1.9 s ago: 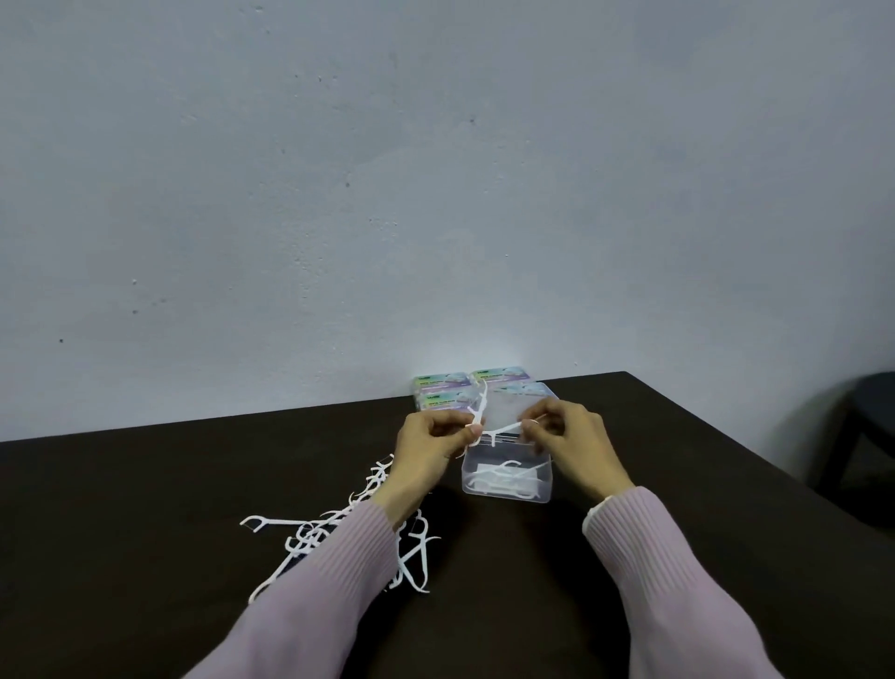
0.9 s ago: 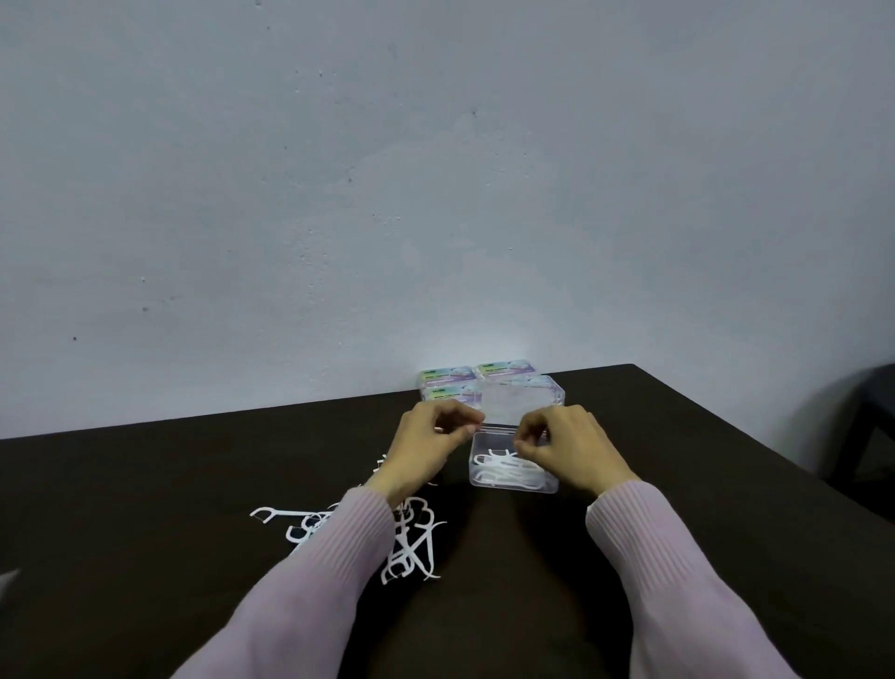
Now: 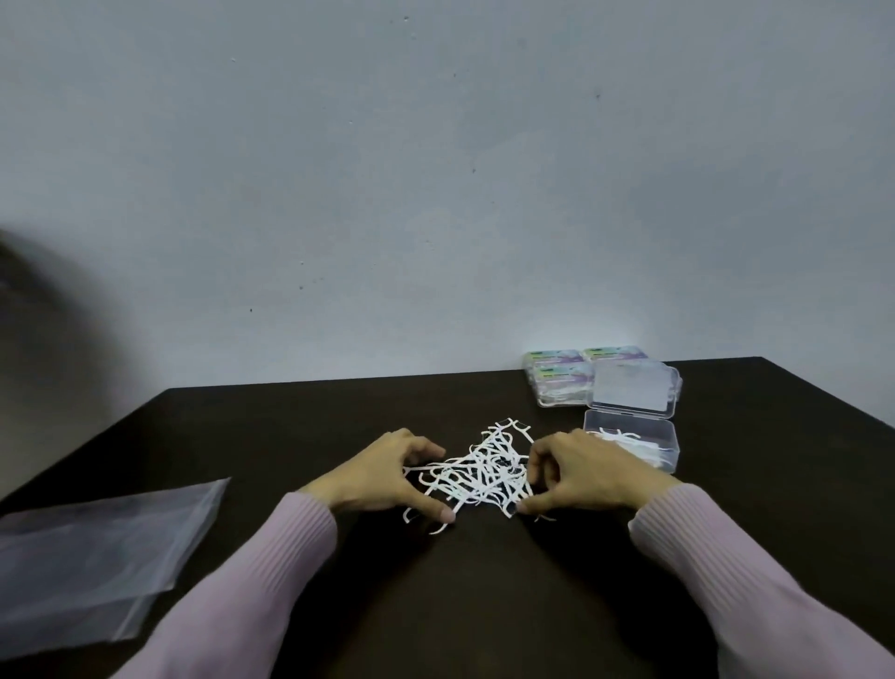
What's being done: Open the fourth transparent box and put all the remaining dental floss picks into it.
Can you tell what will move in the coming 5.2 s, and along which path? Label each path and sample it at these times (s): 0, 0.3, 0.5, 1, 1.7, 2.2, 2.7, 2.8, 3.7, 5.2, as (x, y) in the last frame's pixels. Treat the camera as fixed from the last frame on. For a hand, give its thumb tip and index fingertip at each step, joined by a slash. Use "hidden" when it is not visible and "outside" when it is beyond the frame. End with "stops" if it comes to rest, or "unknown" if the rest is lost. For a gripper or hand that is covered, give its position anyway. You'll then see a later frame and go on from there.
bunch of white floss picks: (482, 472) (479, 464) (474, 460) (475, 462) (478, 459) (502, 431) (607, 394) (616, 395) (652, 407) (654, 425)
left hand: (454, 513)/(451, 448) (463, 484)/(462, 447) (471, 497)/(464, 448) (476, 483)/(463, 441) (472, 463)/(470, 454) (474, 444)/(470, 439) (529, 412)/(527, 405) (543, 408)/(542, 400) (626, 415)/(633, 402) (631, 434)/(624, 414)
right hand: (510, 504)/(529, 480) (507, 475)/(523, 468) (497, 473)/(516, 450) (512, 456)/(516, 445) (506, 476)/(512, 460) (541, 443)/(546, 432) (628, 414)/(626, 403) (635, 416)/(635, 404) (655, 420)/(641, 400) (668, 385)/(669, 376)

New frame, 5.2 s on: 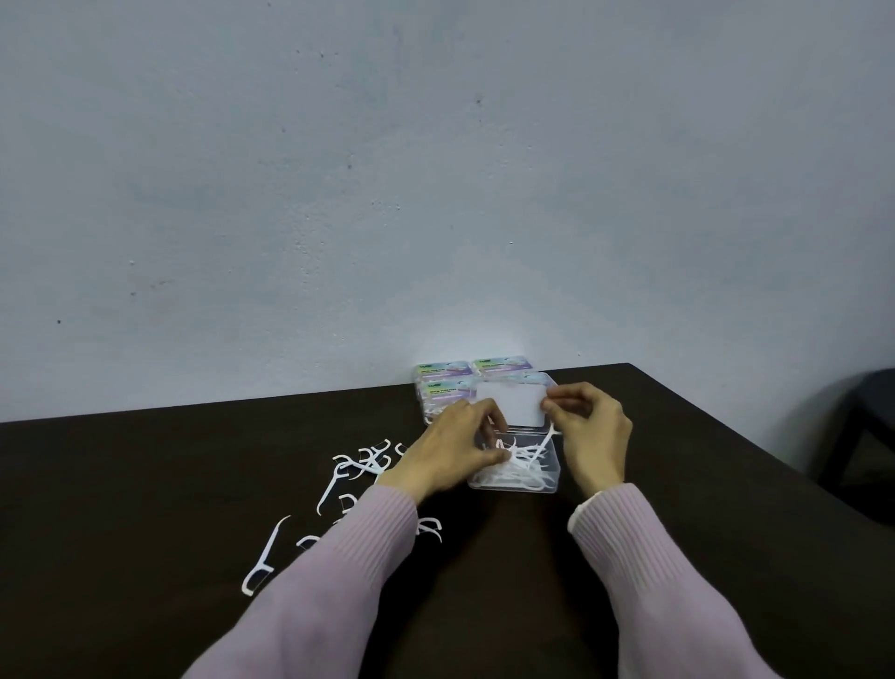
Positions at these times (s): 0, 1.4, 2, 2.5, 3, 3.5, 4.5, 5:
bunch of white floss picks: (524, 456) (522, 461) (512, 465) (506, 477) (506, 477) (506, 477) hidden hidden
bunch of white floss picks: (361, 483) (361, 483) (361, 483) (361, 483) (361, 483) (318, 558) (331, 523) (331, 533)
left hand: (514, 452)/(507, 431) (504, 443)/(509, 436) (488, 440)/(508, 442) (459, 438)/(484, 439) (316, 515)/(325, 488) (292, 549)/(318, 504) (361, 523)/(352, 451) (342, 519)/(347, 477)
right hand: (547, 400)/(549, 390) (536, 419)/(549, 420) (529, 434)/(524, 441) (498, 420)/(489, 427) (377, 543)/(411, 498) (366, 533)/(370, 511) (385, 498)/(389, 468) (409, 506)/(357, 470)

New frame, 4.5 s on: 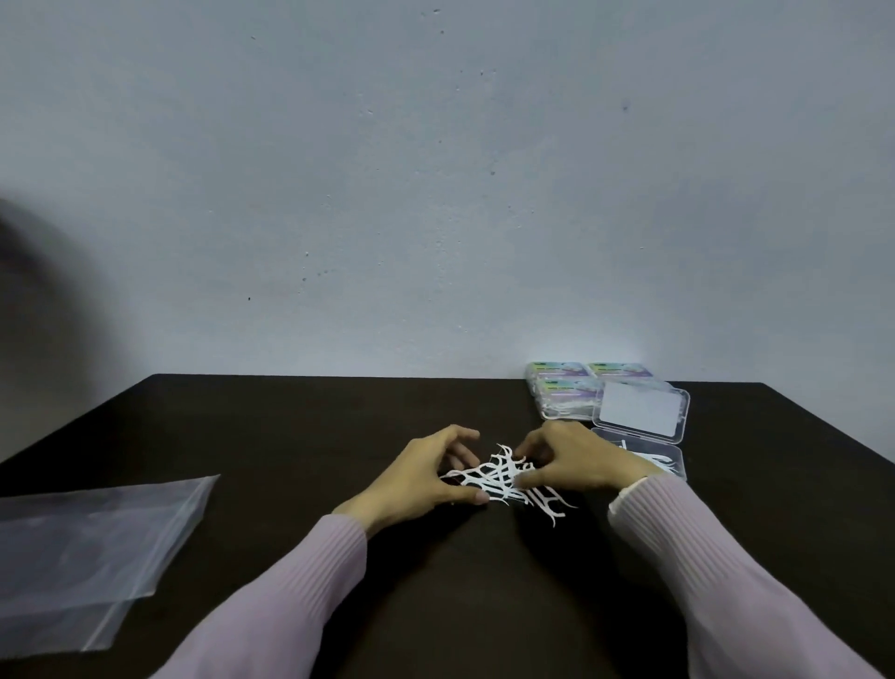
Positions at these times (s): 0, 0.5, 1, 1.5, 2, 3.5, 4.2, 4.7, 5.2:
clear hinged floss box: (639, 437) (639, 437) (639, 437) (639, 437) (639, 437) (639, 437) (639, 437) (639, 437) (651, 459)
bunch of white floss picks: (503, 480) (501, 484) (514, 492) (521, 498) (506, 495) (602, 429) (645, 448) (630, 454) (629, 457)
left hand: (491, 496)/(481, 431) (474, 490)/(476, 454) (485, 486)/(487, 461) (488, 473)/(487, 468) (474, 464)/(479, 462) (567, 425)/(565, 418) (630, 433)/(631, 419) (596, 436)/(604, 414) (597, 436)/(610, 411)
right hand: (512, 478)/(512, 452) (532, 489)/(484, 449) (535, 484)/(513, 465) (535, 501)/(515, 475) (525, 499)/(523, 485) (645, 449)/(640, 439) (675, 426)/(660, 419) (650, 448)/(636, 432) (643, 445)/(645, 444)

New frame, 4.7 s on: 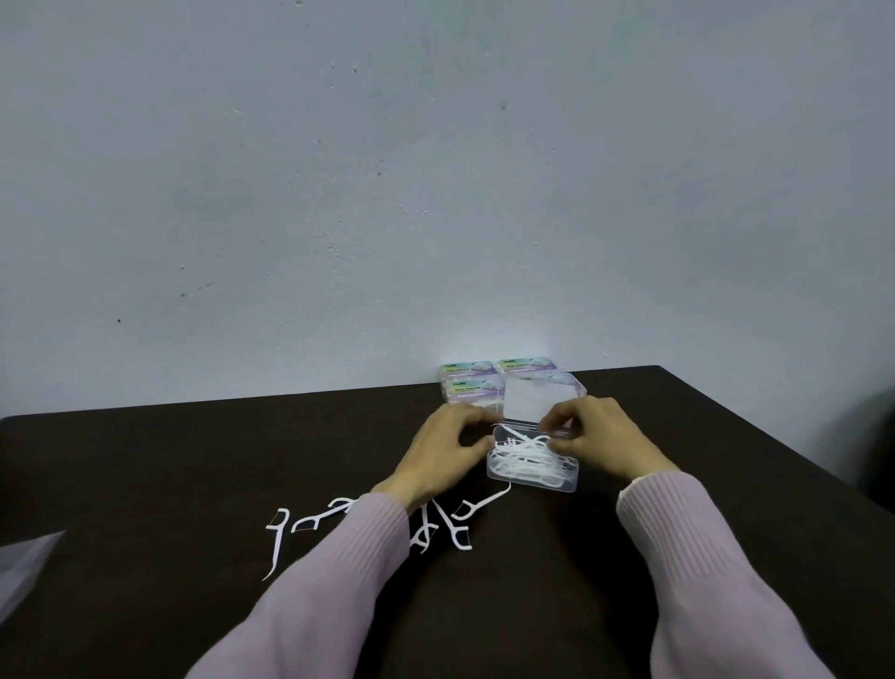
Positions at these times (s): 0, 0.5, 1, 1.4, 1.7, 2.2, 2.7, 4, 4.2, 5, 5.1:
clear hinged floss box: (534, 451) (536, 454) (532, 448) (521, 434) stops
small bunch of white floss picks: (308, 521) (308, 521) (308, 521) (308, 521) (308, 521) (309, 523) (317, 522) (335, 526) (338, 514) (379, 539) (398, 528)
small bunch of white floss picks: (450, 521) (450, 521) (450, 521) (450, 521) (450, 521) (416, 537) (398, 537) (404, 539) (404, 534) (455, 474) (474, 450)
left hand: (495, 434)/(504, 412) (496, 434)/(507, 408) (494, 434)/(507, 421) (463, 439)/(484, 430) (393, 466)/(417, 459) (275, 545)/(325, 503) (338, 527)/(356, 482) (322, 514)/(322, 515) (330, 495)/(331, 487) (378, 527)/(380, 525) (385, 517)/(385, 514)
right hand: (547, 440)/(534, 426) (539, 438)/(541, 437) (553, 434)/(552, 436) (495, 462)/(489, 464) (486, 499)/(477, 501) (408, 506)/(458, 501) (413, 538)/(414, 511) (435, 510)/(437, 502) (438, 496)/(444, 489) (475, 456)/(473, 448) (493, 432)/(491, 427)

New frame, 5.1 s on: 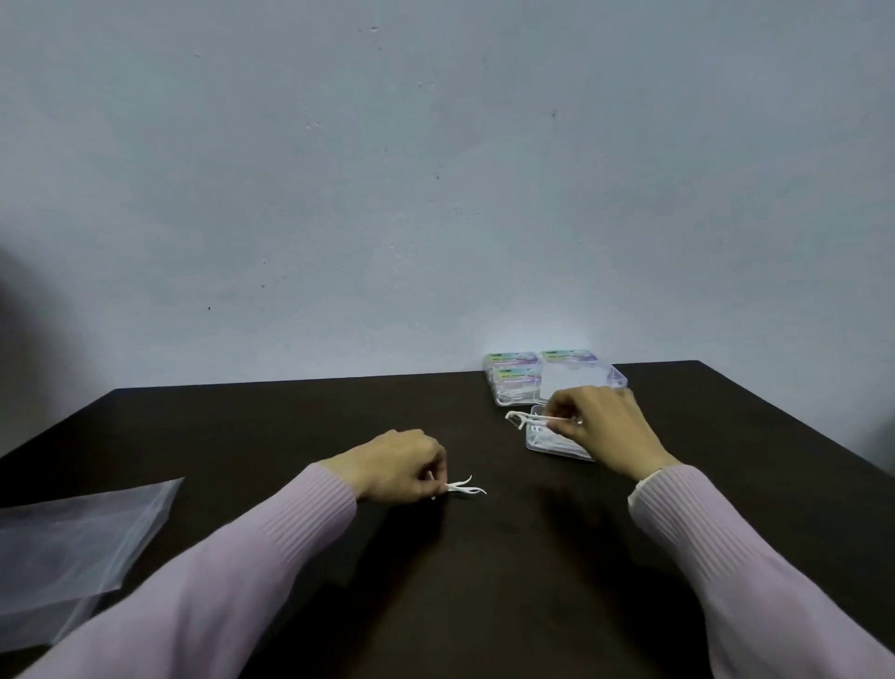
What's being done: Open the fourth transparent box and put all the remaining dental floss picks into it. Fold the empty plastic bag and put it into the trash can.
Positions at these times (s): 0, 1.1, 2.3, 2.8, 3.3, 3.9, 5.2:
clear hinged floss box: (565, 410) (565, 410) (584, 415) (587, 421) (585, 417) (578, 408) (437, 418)
closed labeled floss box: (512, 360) (512, 360) (512, 360) (512, 360) (512, 360) (509, 357) (397, 363)
closed labeled floss box: (568, 356) (568, 356) (568, 356) (568, 356) (568, 356) (570, 352) (451, 358)
closed labeled floss box: (516, 384) (516, 384) (516, 384) (516, 384) (516, 384) (514, 375) (397, 387)
closed labeled floss box: (610, 378) (610, 378) (610, 378) (610, 378) (610, 378) (586, 363) (448, 369)
small bunch of white floss picks: (460, 487) (573, 425) hidden hidden hidden hidden hidden
small bunch of white floss picks: (531, 419) (590, 428) hidden hidden hidden hidden hidden
left hand: (447, 479)/(446, 478) (572, 405)/(572, 400) (534, 411)/(542, 384) (547, 398)/(550, 397) (560, 404)/(548, 381) (572, 382)/(548, 349) (433, 386)/(427, 360)
right hand: (543, 410)/(540, 406) (607, 408)/(599, 403) (630, 419)/(609, 395) (613, 406)/(613, 401) (612, 401)/(623, 386) (575, 372)/(608, 352) (439, 381)/(455, 358)

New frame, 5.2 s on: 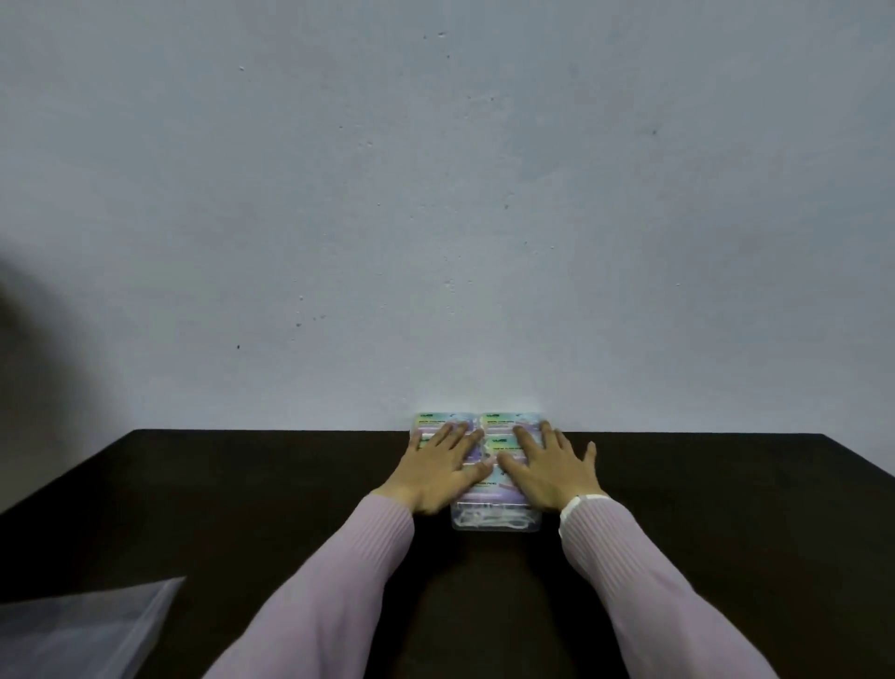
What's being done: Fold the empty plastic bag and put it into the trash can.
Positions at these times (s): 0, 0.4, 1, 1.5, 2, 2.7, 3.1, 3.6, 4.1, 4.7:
clear plastic bag: (77, 633) (77, 633) (77, 633) (66, 672) (159, 568) (45, 635) (67, 594) (10, 581) outside outside
closed labeled floss box: (512, 423) (517, 420) (482, 438) (482, 438) (482, 438) (482, 438) (482, 438) (482, 438) (482, 438) hidden
closed labeled floss box: (516, 449) (526, 450) (447, 496) (447, 496) (447, 496) (447, 496) (447, 496) (447, 496) (447, 496) hidden
left hand: (490, 460)/(481, 422) (453, 440)/(453, 421) outside/(17, 560) outside outside outside outside outside outside unknown
right hand: (497, 452)/(514, 420) (475, 444)/(471, 422) (113, 609)/(156, 559) outside/(50, 606) (49, 585)/(25, 585) outside outside outside outside outside

